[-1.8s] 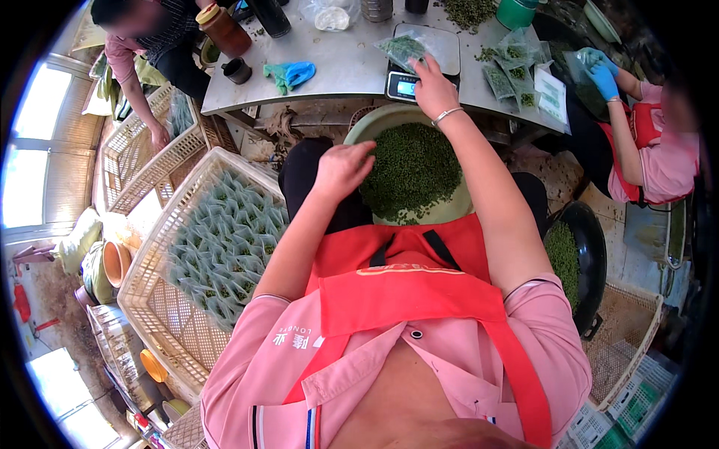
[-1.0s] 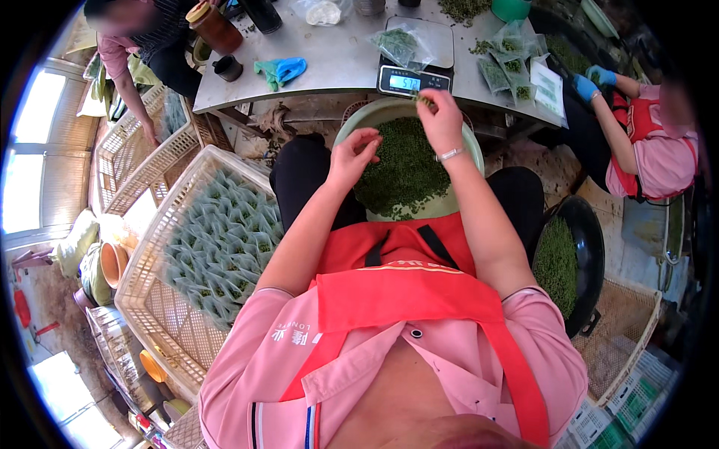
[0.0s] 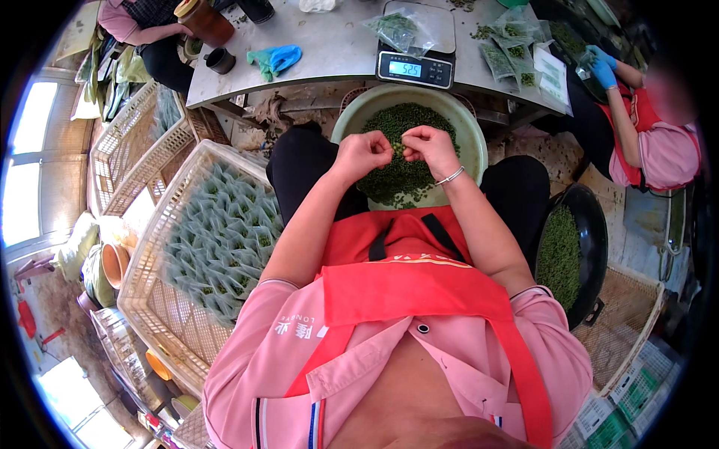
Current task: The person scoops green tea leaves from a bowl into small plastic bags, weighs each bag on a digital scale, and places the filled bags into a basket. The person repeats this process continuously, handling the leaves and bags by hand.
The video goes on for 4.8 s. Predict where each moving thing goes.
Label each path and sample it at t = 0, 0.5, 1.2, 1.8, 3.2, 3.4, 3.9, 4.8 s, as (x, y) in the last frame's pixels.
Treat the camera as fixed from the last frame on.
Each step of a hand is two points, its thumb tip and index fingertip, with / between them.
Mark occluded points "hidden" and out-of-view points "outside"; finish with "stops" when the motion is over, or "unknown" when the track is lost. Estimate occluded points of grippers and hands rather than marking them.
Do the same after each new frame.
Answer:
small clear bag of green leaves: (398, 29) (398, 29) (346, 56) (367, 66) (152, 286) (173, 253) hidden hidden
left hand: (387, 154)/(384, 152) (383, 139)/(381, 132) (341, 85)/(332, 74) (358, 84)/(348, 65) (145, 285)/(150, 285) (165, 261)/(164, 261) (163, 212)/(145, 206) (382, 126)/(380, 112)
right hand: (408, 136)/(407, 135) (436, 73)/(435, 65) (343, 81)/(341, 79) (359, 92)/(355, 90) (420, 139)/(413, 134) (411, 166)/(406, 158) (392, 203)/(390, 199) (428, 82)/(430, 72)

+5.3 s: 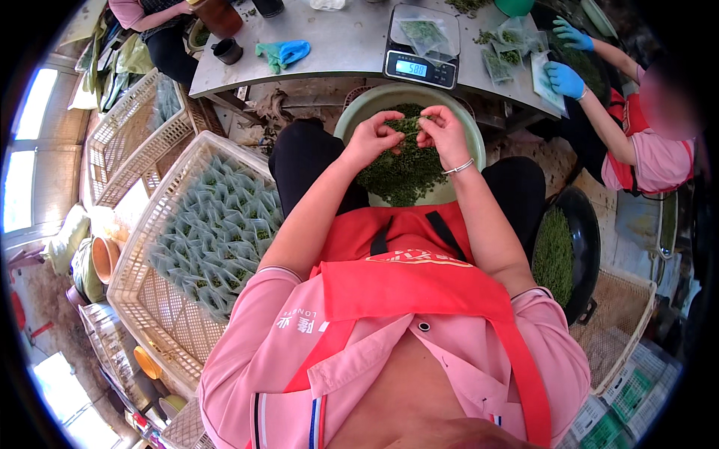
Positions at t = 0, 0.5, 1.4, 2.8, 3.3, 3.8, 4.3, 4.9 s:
pinch of green leaves: (418, 127) (424, 121) (440, 85) (434, 56) (434, 56) (434, 56) hidden hidden
left hand: (401, 135)/(401, 122) (402, 131)/(404, 116) (387, 118)/(387, 121) (400, 131)/(397, 128) (406, 149)/(401, 144) (411, 150)/(401, 148) (380, 110)/(376, 114) (380, 121)/(373, 118)
right hand: (421, 119)/(422, 115) (425, 120)/(424, 110) (442, 85)/(443, 80) (447, 77)/(443, 73) (422, 104)/(428, 103) (414, 131)/(410, 134) (403, 202)/(412, 199) (427, 153)/(426, 151)

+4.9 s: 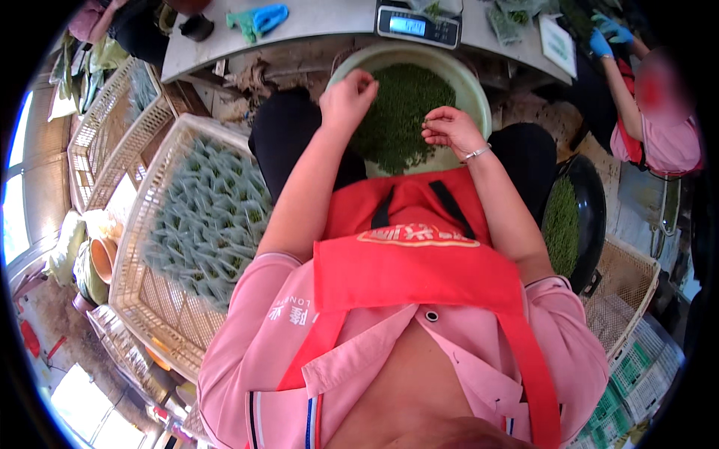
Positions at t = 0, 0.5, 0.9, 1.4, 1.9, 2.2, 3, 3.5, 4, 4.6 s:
left hand: (374, 83)/(366, 81) (377, 84)/(371, 82) (383, 90)/(377, 86) (414, 129)/(409, 114) (418, 122)/(410, 130) (411, 122)/(404, 130) (415, 119)/(410, 124) (413, 127)/(411, 115) (419, 113)/(415, 103) (232, 144)/(227, 138)
right hand: (428, 117)/(427, 115) (450, 89)/(448, 88) (423, 112)/(429, 111) (416, 121)/(417, 119) (428, 110)/(427, 114) (437, 102)/(436, 106) (461, 67)/(457, 69) (439, 19)/(436, 28) (444, 77)/(440, 75) (440, 77)/(434, 70)

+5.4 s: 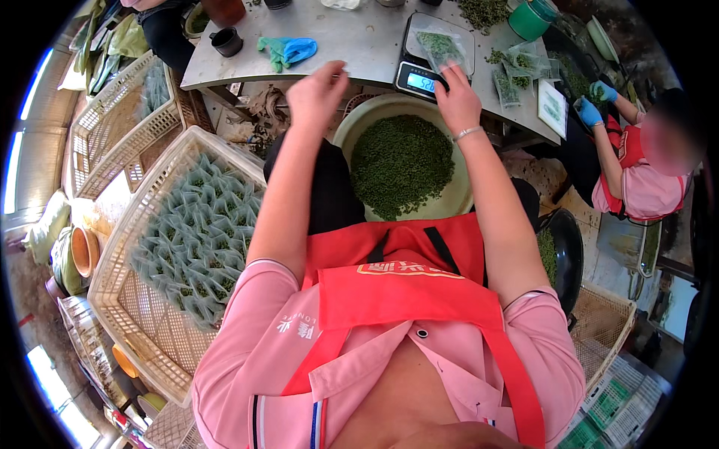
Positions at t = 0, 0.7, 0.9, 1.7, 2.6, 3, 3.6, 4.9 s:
small clear bag of green leaves: (440, 49) (376, 64) (384, 70) (229, 133) hidden hidden hidden hidden
small clear bag of green leaves: (506, 88) (506, 88) (506, 88) (463, 41) (435, 47) stops
left hand: (343, 77)/(337, 67) (367, 90)/(362, 64) (372, 89)/(363, 67) (220, 135)/(221, 121) (140, 263)/(131, 266) (250, 162)/(240, 143) (380, 142)/(383, 128) (399, 155)/(398, 156)
right hand: (441, 79)/(441, 70) (382, 95)/(376, 91) (391, 98)/(383, 89) (459, 53)/(455, 48) (388, 205)/(387, 193) (396, 199)/(397, 197) (437, 88)/(438, 79) (460, 90)/(457, 82)

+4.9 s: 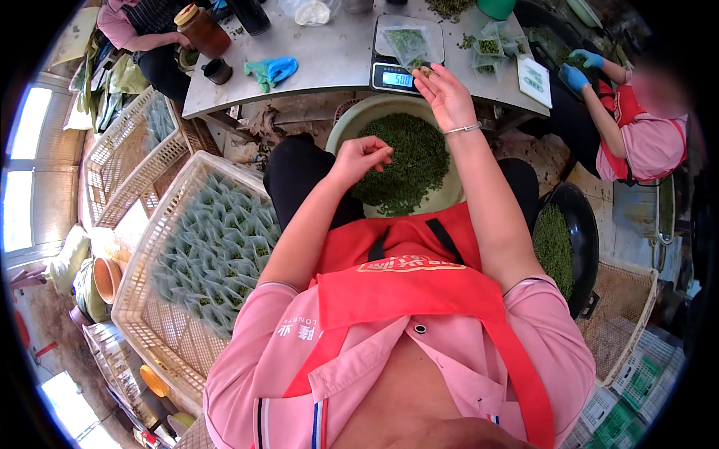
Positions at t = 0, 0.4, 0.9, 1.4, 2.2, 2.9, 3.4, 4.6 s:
small clear bag of green leaves: (407, 46) (407, 46) (406, 41) (352, 81) (341, 82) (179, 192) (168, 284) hidden
small clear bag of green leaves: (485, 62) (485, 62) (485, 62) (485, 62) (489, 49) (400, 47) stops
left hand: (387, 150)/(387, 152) (392, 160)/(392, 151) (375, 134)/(373, 125) (357, 101)/(336, 80) (349, 85)/(329, 79) (172, 210)/(178, 202) (177, 292)/(179, 301) (374, 154)/(371, 149)
right hand: (434, 80)/(431, 73) (425, 119)/(419, 112) (407, 70)/(406, 61) (360, 96)/(359, 97) (479, 35)/(483, 34) (420, 71)/(422, 52) (390, 167)/(385, 158) (421, 76)/(421, 74)

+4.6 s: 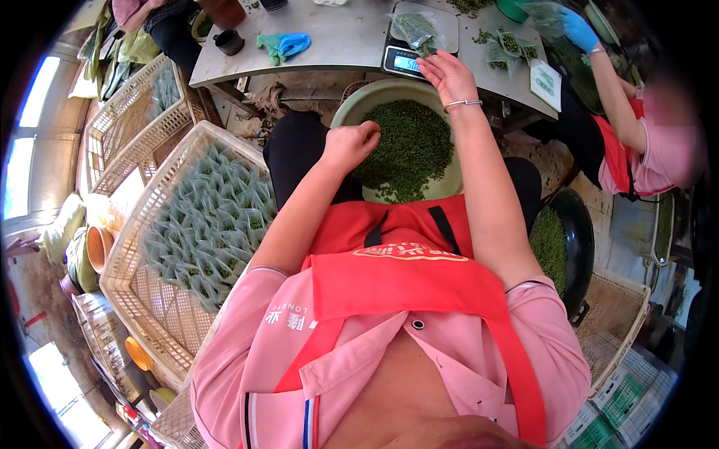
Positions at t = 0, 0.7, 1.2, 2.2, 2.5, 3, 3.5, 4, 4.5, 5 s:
small clear bag of green leaves: (416, 30) (416, 30) (416, 30) (416, 30) (416, 30) (416, 27) (359, 58) (357, 60) (357, 64) (152, 269)
small clear bag of green leaves: hidden hidden hidden hidden hidden (508, 20) (508, 20) (508, 20) (512, 27) (419, 31)
pinch of green leaves: hidden hidden (405, 143) (400, 133) (427, 142) hidden hidden hidden hidden hidden
left hand: (378, 136)/(375, 130) (368, 129)/(364, 125) (402, 146)/(402, 142) (396, 130)/(396, 141) (400, 148)/(396, 150) (347, 70)/(342, 69) (366, 77)/(353, 60) (363, 76)/(351, 58) (343, 63)/(341, 59) (150, 281)/(150, 278)
right hand: (433, 63)/(432, 62) (400, 177)/(401, 172) (412, 139)/(409, 134) (403, 134)/(401, 131) (424, 131)/(426, 130) (420, 54)/(418, 46) (372, 73)/(373, 73) (390, 80)/(380, 69) (508, 43)/(504, 38) (420, 90)/(413, 79)

